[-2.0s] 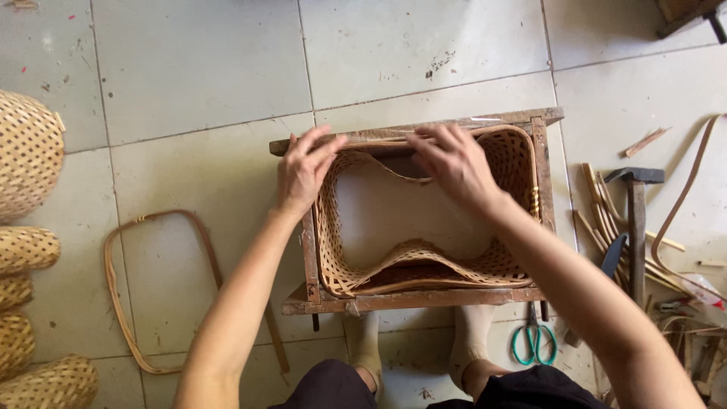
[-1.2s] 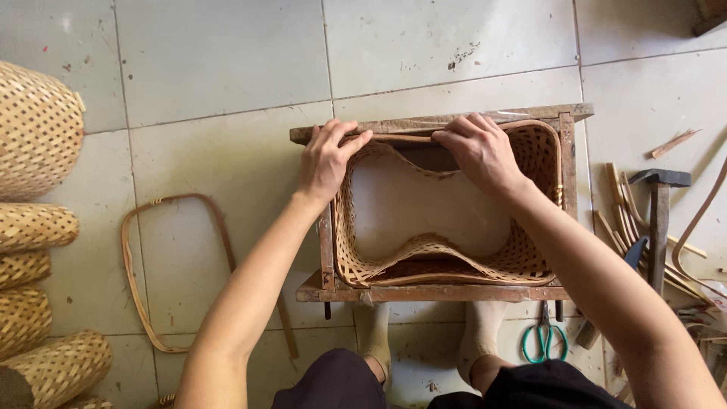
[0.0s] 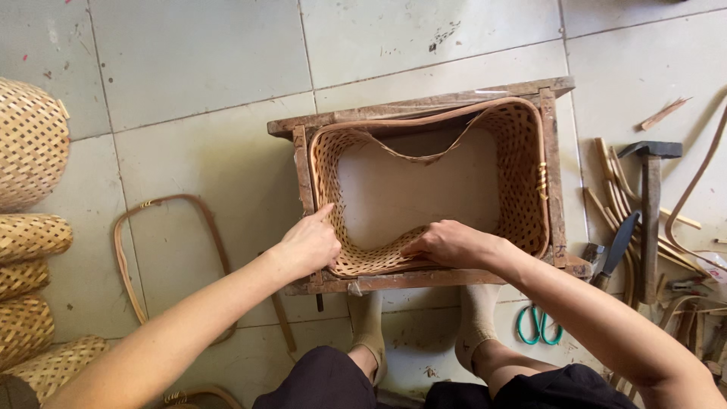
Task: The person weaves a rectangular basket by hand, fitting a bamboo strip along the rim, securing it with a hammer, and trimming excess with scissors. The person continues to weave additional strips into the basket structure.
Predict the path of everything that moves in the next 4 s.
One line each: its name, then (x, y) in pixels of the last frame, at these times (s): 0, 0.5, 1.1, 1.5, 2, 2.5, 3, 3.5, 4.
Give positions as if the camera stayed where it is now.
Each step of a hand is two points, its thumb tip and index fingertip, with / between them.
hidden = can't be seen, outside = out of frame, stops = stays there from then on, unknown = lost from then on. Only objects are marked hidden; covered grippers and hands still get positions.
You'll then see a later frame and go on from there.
rectangular woven bamboo basket: (428, 191) (429, 189) (427, 186) (424, 190) (425, 194) (422, 196) (425, 185) (424, 172) (431, 182)
left hand: (329, 266)/(322, 257) (418, 244)/(435, 232) (434, 246)/(438, 221) (436, 146)/(422, 85) (430, 144)/(422, 88) (426, 139)/(425, 93) (424, 290)/(425, 250) (421, 282)/(425, 246) (409, 140)/(405, 85)
right hand: (421, 250)/(400, 248) (512, 286)/(490, 225) (539, 275)/(544, 261) (422, 184)/(412, 167) (412, 161)/(410, 157) (411, 159)/(406, 154) (413, 257)/(405, 253) (407, 249)/(395, 243) (425, 125)/(421, 81)

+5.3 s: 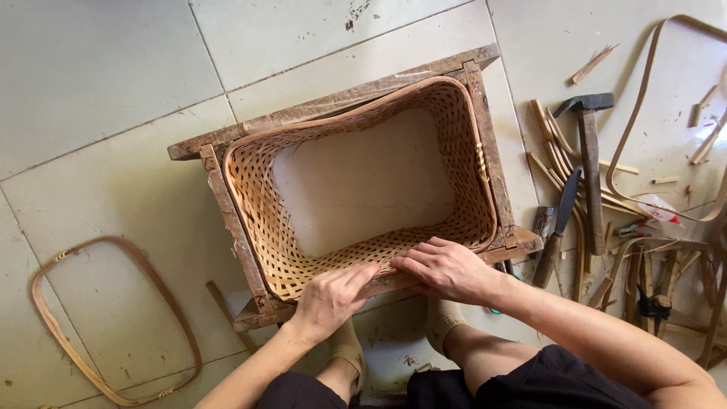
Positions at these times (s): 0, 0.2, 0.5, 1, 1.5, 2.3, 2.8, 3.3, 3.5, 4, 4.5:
rectangular bamboo hoop: (682, 119) (682, 119) (682, 119) (682, 119) outside (394, 149) (404, 175) (392, 188) (385, 178) (378, 175) (374, 182)
left hand: (362, 300)/(374, 263) (380, 308)/(385, 255) (452, 333)/(465, 269) (468, 304)/(468, 263) (462, 295)/(450, 273) (388, 229)/(417, 218) (422, 241)/(430, 229) (419, 254)/(423, 245) (402, 248)/(406, 240) (396, 235)/(398, 225) (345, 163)/(333, 140)
right hand: (414, 291)/(395, 260) (416, 301)/(399, 256) (447, 250)/(436, 222) (630, 150)/(651, 138) (702, 147)/(702, 144) (471, 237)/(453, 215) (481, 70)/(470, 58) (422, 100)/(426, 94) (454, 91)/(466, 78) (470, 92)/(466, 94) (461, 136)/(456, 98)

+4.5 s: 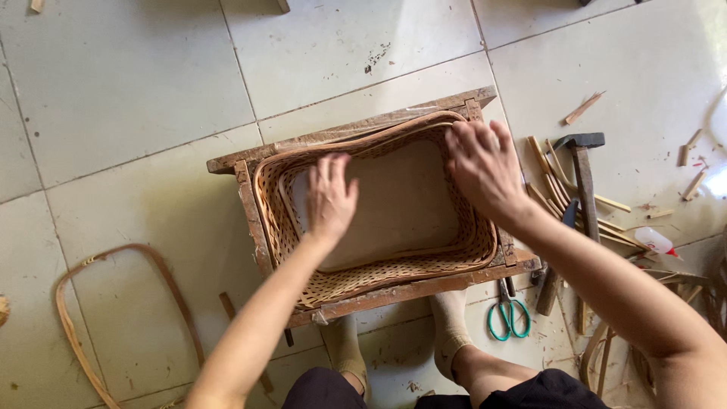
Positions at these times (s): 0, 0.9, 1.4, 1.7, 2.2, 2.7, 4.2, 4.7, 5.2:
left hand: (353, 184)/(343, 163) (343, 165)/(342, 176) (352, 208)/(354, 192) (319, 270)/(318, 263) (326, 261)/(320, 256) (335, 262)/(332, 259) (368, 264)/(391, 260) (294, 319)/(295, 290) (306, 325)/(302, 288)
right hand: (458, 162)/(453, 129) (453, 208)/(439, 180) (400, 251)/(405, 252) (391, 249)/(381, 245) (388, 236)/(379, 229) (397, 252)/(386, 247) (421, 249)/(422, 245) (374, 291)/(347, 279) (388, 293)/(373, 265)

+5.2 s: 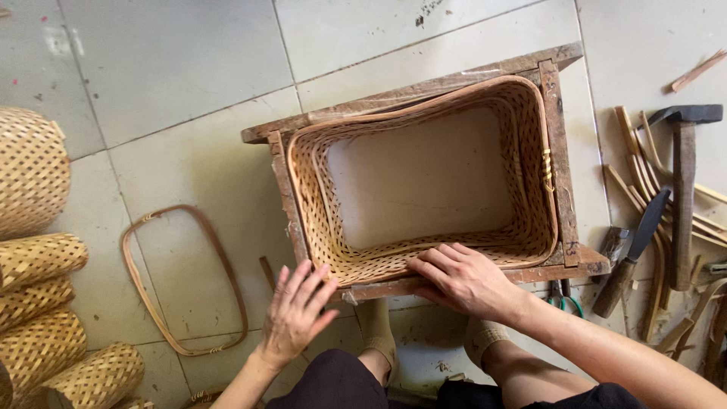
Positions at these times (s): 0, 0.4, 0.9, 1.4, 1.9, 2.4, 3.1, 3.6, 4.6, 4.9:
knife with dark blade and wooden handle: (632, 253) (632, 253) (632, 253) (626, 245) (693, 202) (382, 280) (377, 272) (374, 288) (369, 284) (368, 284)
left hand: (337, 311)/(334, 275) (334, 310)/(343, 260) (388, 299)/(397, 263) (327, 294)/(323, 273) (332, 300)/(336, 276) (339, 291)/(345, 265) (339, 290)/(344, 265) stops
right hand: (426, 289)/(412, 258) (434, 283)/(410, 255) (451, 277)/(433, 240) (625, 244)/(651, 229) (658, 211)/(652, 193) (352, 297)/(360, 263) (363, 284)/(366, 259) (356, 298)/(350, 259) (364, 299)/(353, 260) (365, 301)/(356, 259)

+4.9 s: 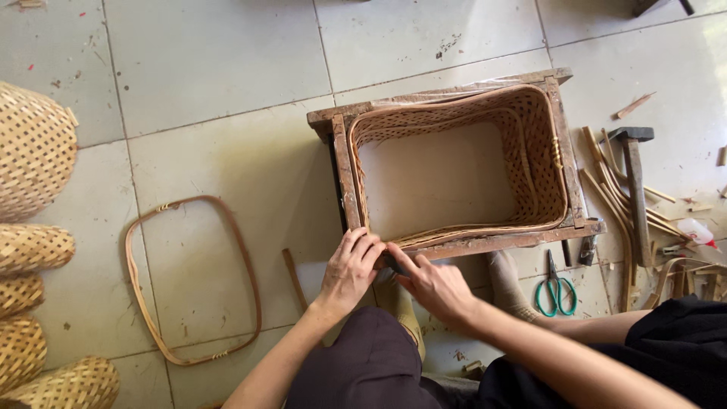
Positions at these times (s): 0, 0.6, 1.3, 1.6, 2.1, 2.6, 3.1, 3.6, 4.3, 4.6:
rectangular woven bamboo basket: (458, 169) (458, 169) (458, 169) (458, 169) (458, 169) (458, 169) (458, 169) (458, 169) (438, 167) (433, 167)
wooden mould frame: (457, 170) (457, 170) (457, 170) (457, 170) (457, 170) (457, 170) (457, 170) (458, 163) (439, 168) (434, 167)
knife with dark blade and wooden handle: (400, 267) (367, 179) (314, 204) (306, 214) (303, 212) (336, 152) (343, 154) (611, 136) (535, 190) hidden
left hand: (374, 269)/(382, 241) (370, 236)/(335, 213) (371, 238)/(346, 218) (369, 233)/(343, 217) (367, 232)/(341, 219) (363, 232)/(334, 221) (361, 231)/(334, 221) (330, 230)/(316, 218) (347, 238)/(322, 221) (342, 244)/(317, 226)
right hand: (400, 281)/(393, 239) (363, 220)/(367, 212) (337, 219)/(326, 213) (342, 225)/(339, 216) (346, 211)/(342, 215) (343, 200)/(347, 194) (349, 198)/(357, 192) (579, 91)/(576, 90) (523, 186)/(522, 180) (515, 194)/(515, 179)

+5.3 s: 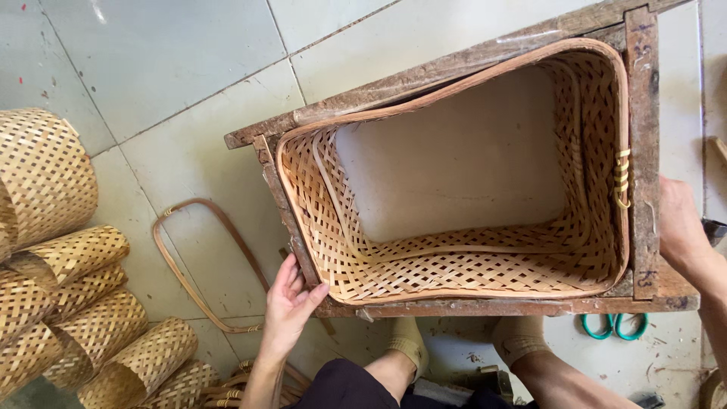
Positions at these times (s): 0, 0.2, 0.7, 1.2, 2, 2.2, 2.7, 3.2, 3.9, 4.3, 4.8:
rectangular woven bamboo basket: (454, 182) (453, 189) (445, 244) stops
wooden mould frame: (458, 182) (457, 188) (444, 249) stops
knife with dark blade and wooden handle: hidden hidden outside (390, 342) (378, 348) (379, 351) (375, 336) (440, 403) outside outside (678, 247)
left hand: (322, 285)/(303, 251) (325, 289)/(302, 252) (345, 351)/(334, 321) (357, 337)/(348, 318) (361, 332)/(357, 315) (362, 330)/(356, 314) (364, 331)/(356, 311) (362, 328)/(356, 311) (453, 340)/(469, 312) (452, 345)/(463, 317) (448, 340)/(467, 311)
right hand: (640, 195)/(637, 198) (625, 207)/(629, 205) outside (384, 362)/(378, 314) (379, 359)/(367, 320) (375, 361)/(368, 322) (372, 348)/(372, 315) (374, 354)/(368, 319) (633, 294)/(645, 239) outside (668, 209)/(680, 192)

